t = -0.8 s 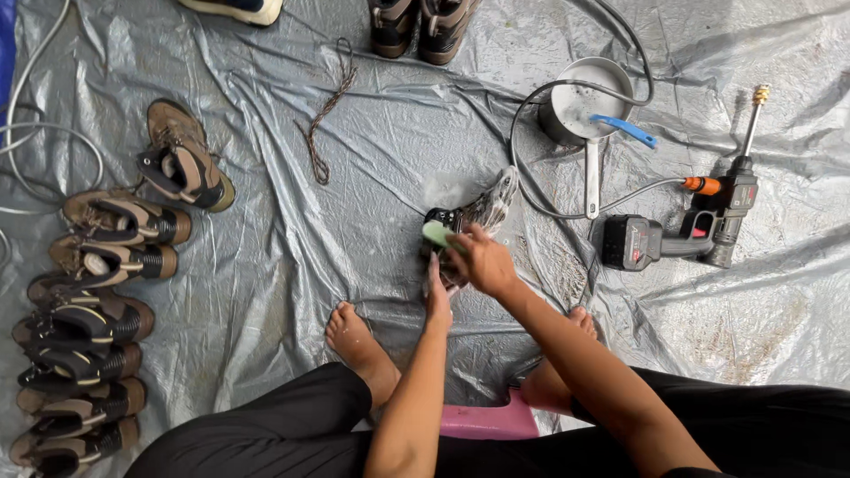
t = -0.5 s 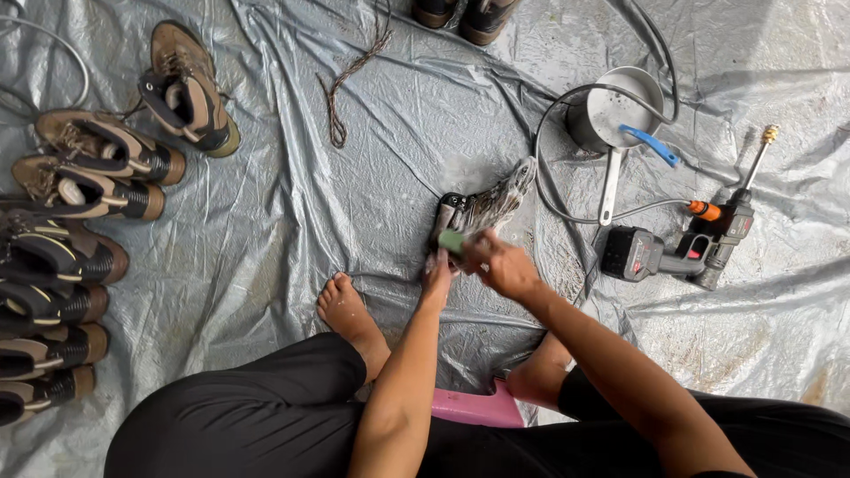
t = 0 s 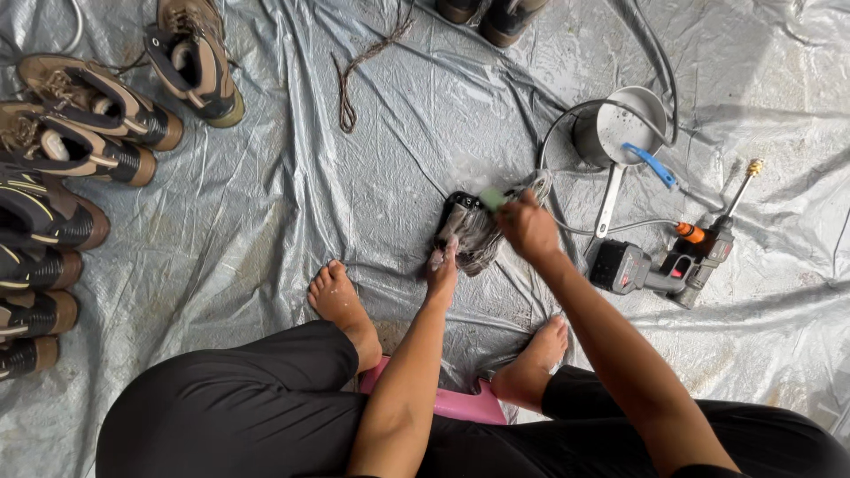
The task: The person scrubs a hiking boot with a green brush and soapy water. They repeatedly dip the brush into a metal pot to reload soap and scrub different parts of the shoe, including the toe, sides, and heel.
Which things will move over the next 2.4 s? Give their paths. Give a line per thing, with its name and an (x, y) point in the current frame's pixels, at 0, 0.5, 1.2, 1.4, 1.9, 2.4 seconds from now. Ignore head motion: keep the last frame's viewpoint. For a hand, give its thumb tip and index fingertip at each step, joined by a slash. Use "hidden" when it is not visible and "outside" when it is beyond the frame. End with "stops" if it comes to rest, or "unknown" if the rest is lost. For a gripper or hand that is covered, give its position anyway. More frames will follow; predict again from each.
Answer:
soapy hiking boot: (479, 228) (484, 227) (500, 227) (502, 221) (487, 182) (483, 196)
green scrub brush: (495, 200) (490, 220) (590, 177) (631, 142) (618, 137) (494, 156)
left hand: (452, 241)/(450, 252) (455, 238)/(451, 250) (483, 215)/(460, 211) (469, 200)/(466, 204) (447, 184)/(446, 186) (456, 196)/(457, 191)
right hand: (496, 217)/(497, 212) (495, 234)/(497, 230) (585, 189)/(593, 183) (620, 156)/(637, 147) (613, 148)/(619, 144) (496, 173)/(495, 164)

